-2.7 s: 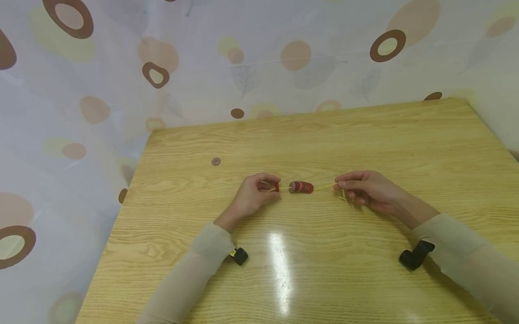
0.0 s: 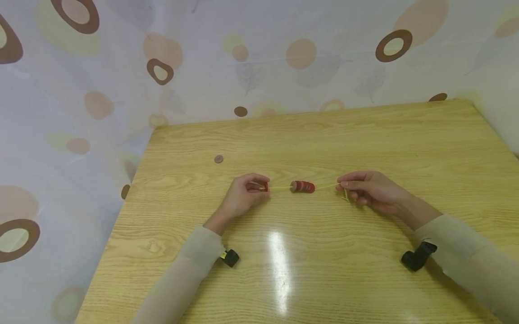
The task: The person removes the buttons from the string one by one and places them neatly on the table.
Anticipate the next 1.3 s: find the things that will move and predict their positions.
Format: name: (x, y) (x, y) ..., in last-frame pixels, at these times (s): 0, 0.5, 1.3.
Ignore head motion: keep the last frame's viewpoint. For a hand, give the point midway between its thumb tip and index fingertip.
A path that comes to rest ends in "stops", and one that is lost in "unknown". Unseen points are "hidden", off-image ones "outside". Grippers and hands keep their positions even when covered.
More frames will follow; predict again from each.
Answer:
red button: (266, 186) (262, 187) (256, 180)
left hand: (275, 187) (271, 188) (263, 180)

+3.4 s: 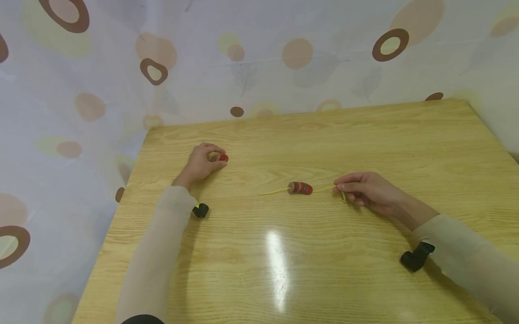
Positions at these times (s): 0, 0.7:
left hand: (233, 159) (268, 163)

